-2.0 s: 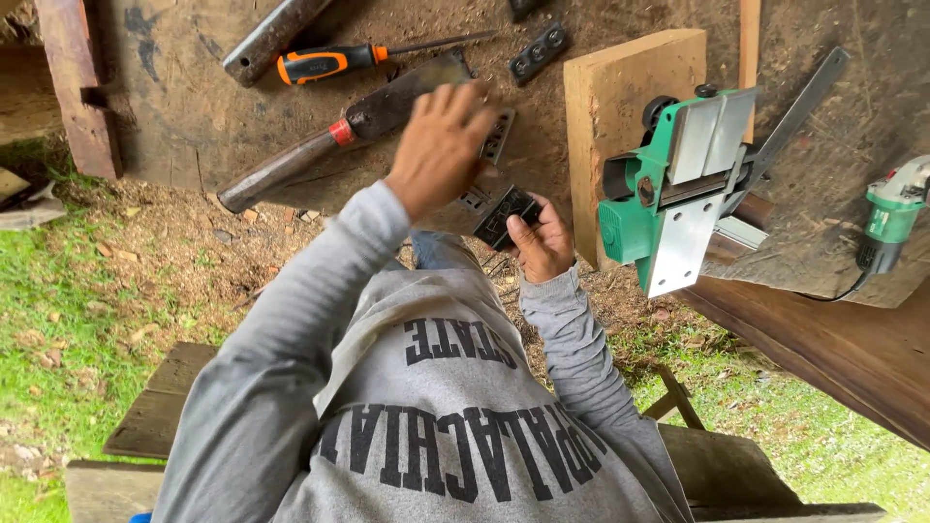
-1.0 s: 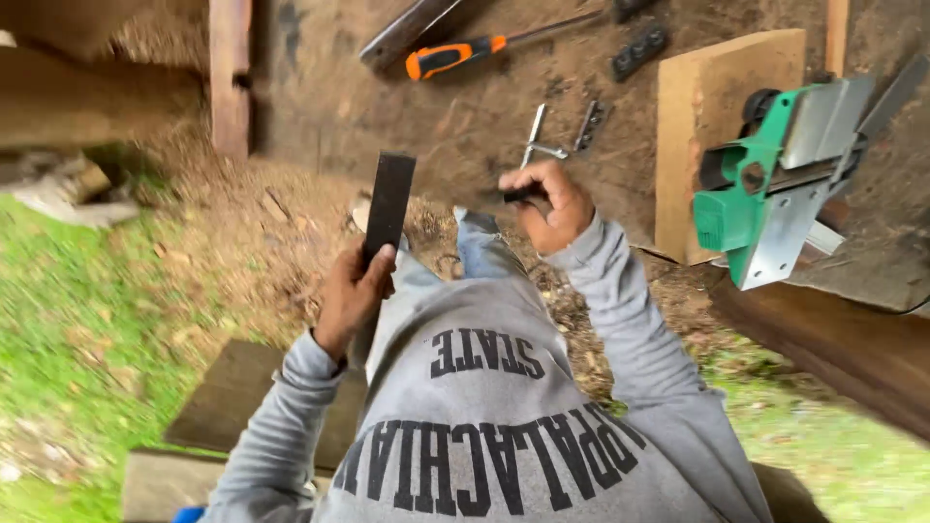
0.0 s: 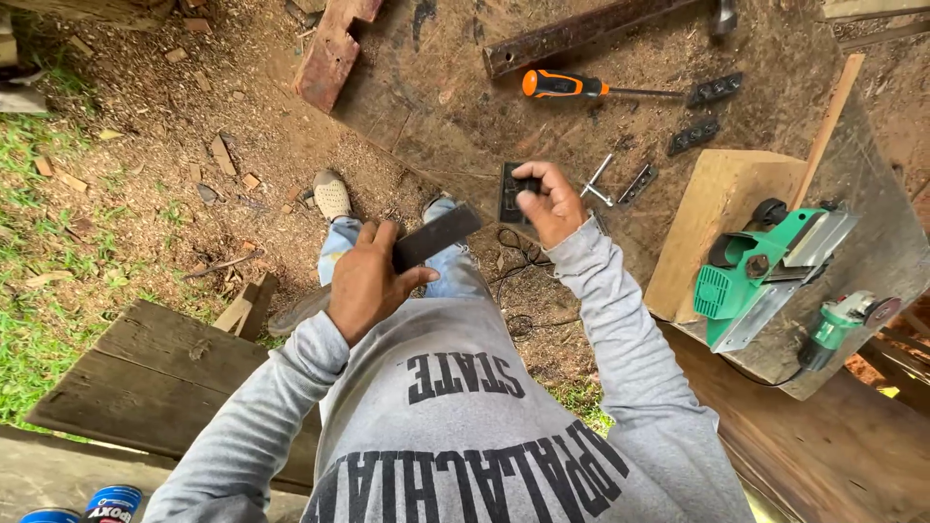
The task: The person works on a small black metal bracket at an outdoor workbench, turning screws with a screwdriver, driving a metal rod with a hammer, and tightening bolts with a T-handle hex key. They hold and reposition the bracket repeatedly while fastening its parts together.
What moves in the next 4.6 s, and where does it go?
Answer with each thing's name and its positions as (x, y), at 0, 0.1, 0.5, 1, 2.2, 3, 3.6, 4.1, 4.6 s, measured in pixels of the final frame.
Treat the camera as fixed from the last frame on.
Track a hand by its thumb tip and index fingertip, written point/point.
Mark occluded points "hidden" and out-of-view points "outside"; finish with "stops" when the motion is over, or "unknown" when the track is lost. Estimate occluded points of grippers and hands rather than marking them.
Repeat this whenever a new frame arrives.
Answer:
small black rectangular bracket: (516, 193) (516, 195) (513, 192) (511, 200) (506, 220) stops
left hand: (436, 274)/(397, 242) (431, 269)/(397, 232) (426, 249)/(415, 244) (440, 238)/(425, 239) (454, 246)/(433, 251) stops
right hand: (525, 192)/(522, 177) (506, 228)/(517, 180) (513, 213)/(511, 190) (505, 220)/(505, 190) (493, 239)/(506, 206) stops

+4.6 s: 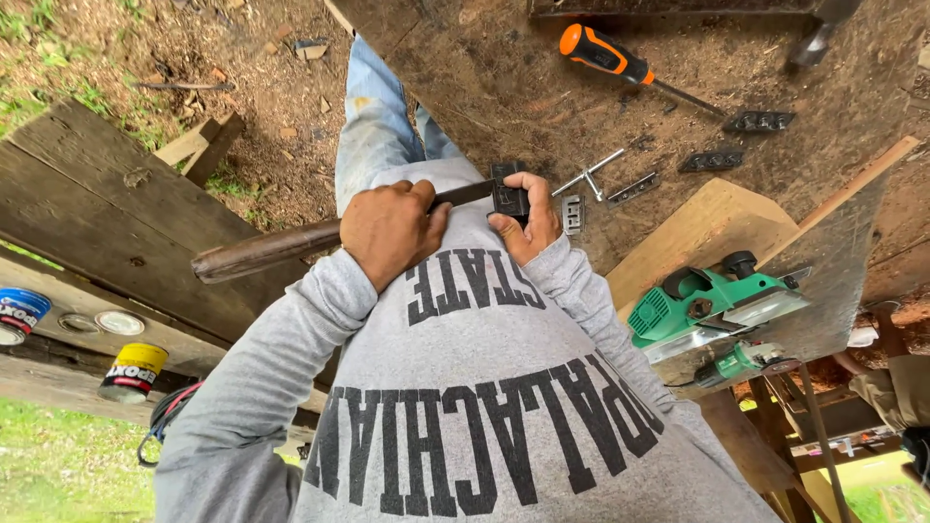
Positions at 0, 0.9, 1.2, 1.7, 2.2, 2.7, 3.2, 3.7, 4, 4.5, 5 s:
small black rectangular bracket: (510, 195) (511, 198) (512, 197) (511, 198) (510, 197) (514, 191) (519, 207) (520, 215) (522, 220) (539, 239) (568, 271)
wide chisel with wooden handle and red band: (346, 231) (343, 233) (341, 238) (345, 231) (344, 225) (329, 194) (380, 64) outside outside outside outside
slotted metal blade plate: (571, 215) (571, 215) (571, 215) (571, 215) (571, 215) (571, 215) (571, 215) (571, 215) (571, 215) (571, 215) (612, 208)
left hand: (445, 207)/(420, 207) (448, 215)/(418, 214) (449, 231)/(420, 225) (449, 216)/(421, 213) (443, 203)/(416, 202) (385, 148)/(361, 156) outside outside outside (488, 283)/(506, 269) (584, 194)/(617, 188)
right hand: (487, 218)/(512, 182) (487, 221)/(515, 183) (490, 219)/(516, 183) (488, 221)/(516, 184) (488, 222)/(515, 185) (502, 223)/(518, 186) (534, 232)/(537, 165) (498, 252)/(549, 184) (504, 256)/(561, 186) (506, 265)/(575, 218) (540, 290)/(595, 269)

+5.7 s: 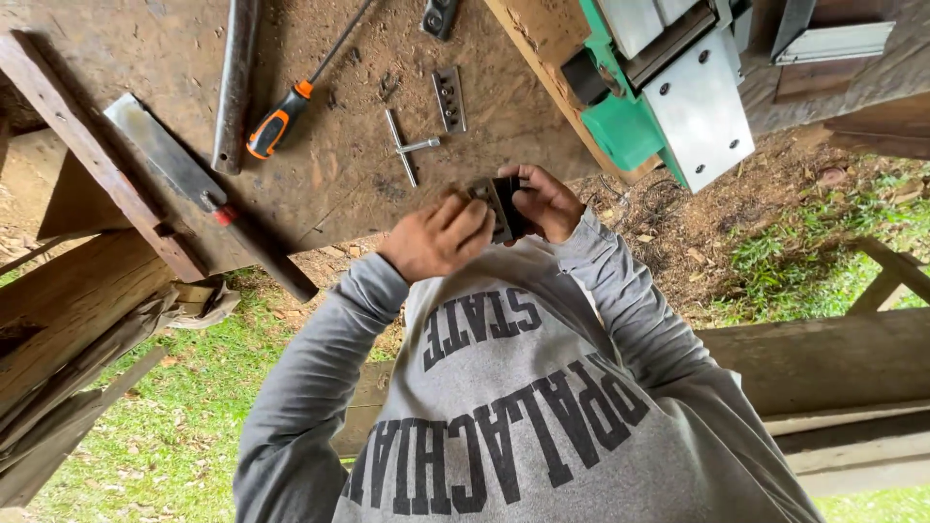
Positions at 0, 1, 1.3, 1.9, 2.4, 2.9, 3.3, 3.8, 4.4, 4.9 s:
small black rectangular bracket: (507, 206) (498, 215) (494, 206) (492, 205) (490, 205) (468, 194) stops
slotted metal blade plate: (490, 208) (478, 229) (468, 211) (484, 201) (482, 202) (462, 189) (463, 184) stops
left hand: (470, 233)/(486, 211) (478, 251)/(486, 186) (483, 254)/(460, 177) (487, 236)/(456, 199) (486, 232)/(449, 201) (463, 220)/(443, 184) (462, 214)/(441, 175) (462, 212)/(440, 174) (460, 214)/(439, 174) (466, 210)/(440, 174)
right hand: (523, 193)/(506, 171) (489, 214)/(483, 192) (493, 206)/(491, 188) (498, 204)/(503, 186) (499, 200)/(505, 183) (495, 208)/(506, 176) (482, 195)/(491, 174) (491, 202)/(493, 172) (489, 185)/(476, 181) (486, 193)/(479, 180)

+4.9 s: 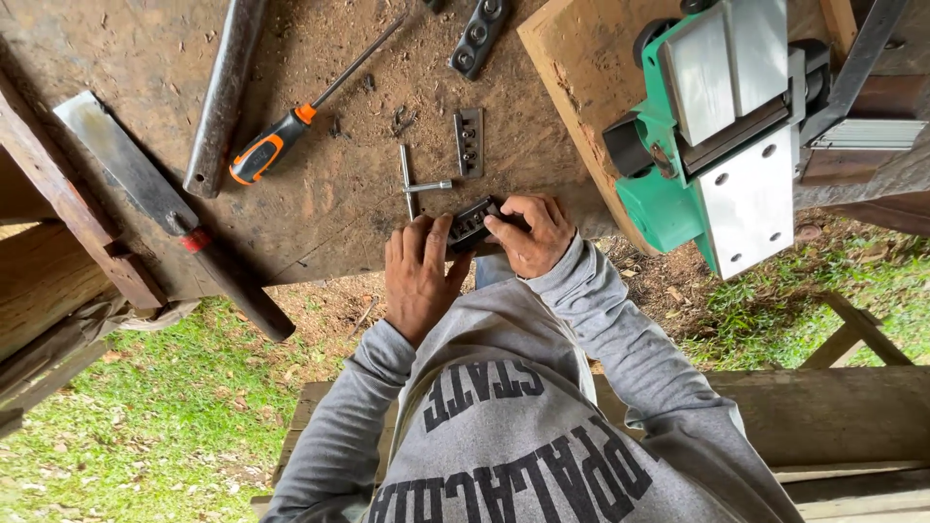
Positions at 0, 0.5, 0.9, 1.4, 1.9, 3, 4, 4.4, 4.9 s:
small black rectangular bracket: (475, 228) (478, 232) (497, 236) (499, 264) (508, 259) (503, 256) (524, 237) (522, 236) (498, 239)
wide chisel with wooden handle and red band: (186, 231) (186, 231) (186, 231) (186, 231) (186, 231) (186, 231) (186, 231) (186, 231) (196, 252)
slotted metal blade plate: (471, 221) (470, 226) (494, 230) (510, 259) (522, 251) (521, 247) (426, 232) (388, 201) (381, 202)
left hand: (470, 251)/(445, 213) (467, 253)/(447, 214) (491, 268)/(462, 235) (486, 309)/(463, 235) (482, 311)/(457, 235) (484, 307)/(454, 234) (430, 283)/(368, 223) (393, 248)/(324, 192) (240, 254)/(187, 255)
right hand: (491, 233)/(487, 222) (493, 242)/(504, 212) (499, 245)/(499, 226) (509, 269)/(499, 251) (542, 230)/(525, 225) (536, 227)/(518, 223) (542, 216)/(521, 212) (542, 214)/(518, 210) (517, 220)/(484, 224)

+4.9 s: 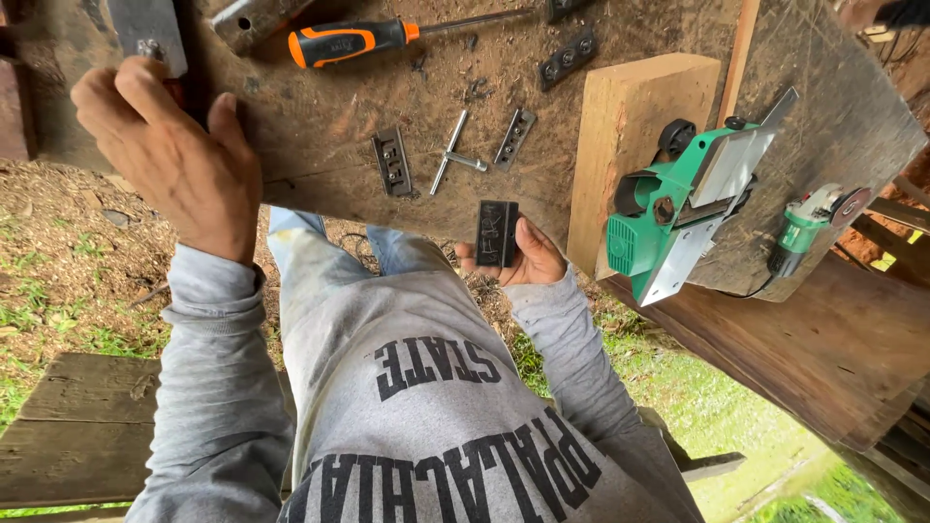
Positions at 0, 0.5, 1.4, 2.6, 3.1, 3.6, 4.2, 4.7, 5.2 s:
small black rectangular bracket: (497, 234) (491, 230) (471, 247) (464, 247) (463, 235) (464, 248) (461, 238) (464, 248) (458, 241)
wide chisel with wooden handle and red band: (161, 87) (202, 151) (374, 261) (378, 258) (378, 276) (374, 256) (380, 276) (365, 258) (370, 284)
left hand: (223, 124)/(160, 83) (221, 162)/(220, 169) (440, 259)/(409, 201) (458, 227)/(430, 223) (465, 259)/(437, 253) (455, 226)/(429, 222) (466, 253)/(439, 253) (446, 230)/(422, 223) (455, 259)/(430, 256)
right hand: (524, 223)/(489, 216) (516, 219)/(474, 209) (493, 232)/(462, 238) (490, 230)/(455, 239) (494, 221)/(453, 218) (488, 232)/(455, 235) (491, 222)/(451, 221) (486, 230)/(454, 239) (488, 227)/(447, 225)

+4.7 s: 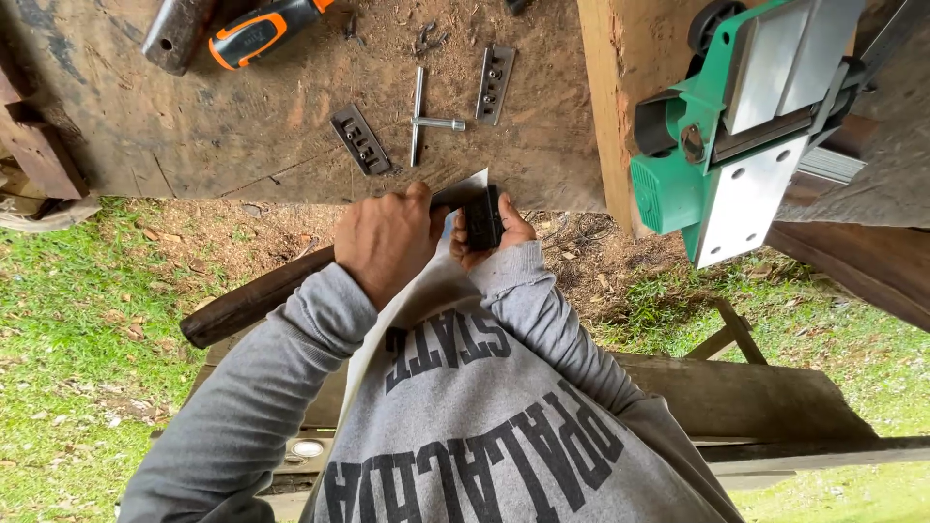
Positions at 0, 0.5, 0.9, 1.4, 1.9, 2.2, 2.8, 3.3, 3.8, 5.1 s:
small black rectangular bracket: (484, 218) (480, 209) (481, 218) (481, 216) (482, 204) (484, 213) (481, 213) (478, 196) (481, 210) (480, 209)
wide chisel with wooden handle and red band: (346, 256) (346, 284) (340, 268) (349, 258) (340, 291) (339, 251) (350, 252) (343, 285) (341, 251) (341, 246)
left hand: (433, 211)/(409, 206) (443, 243)/(417, 243) (439, 221)/(408, 221) (425, 208)/(412, 203) (445, 254)/(416, 255) (421, 201)/(403, 205) (428, 203)/(417, 188) (437, 232)/(419, 234) (445, 194)/(413, 193) (431, 196)/(413, 190)
right hand: (509, 193)/(469, 210) (510, 189)/(469, 193) (508, 188)/(464, 194) (508, 191)/(469, 208) (510, 180)/(454, 190) (512, 188)/(465, 204) (510, 189)/(465, 204) (507, 185)/(467, 192) (514, 181)/(464, 199) (510, 183)/(463, 201)

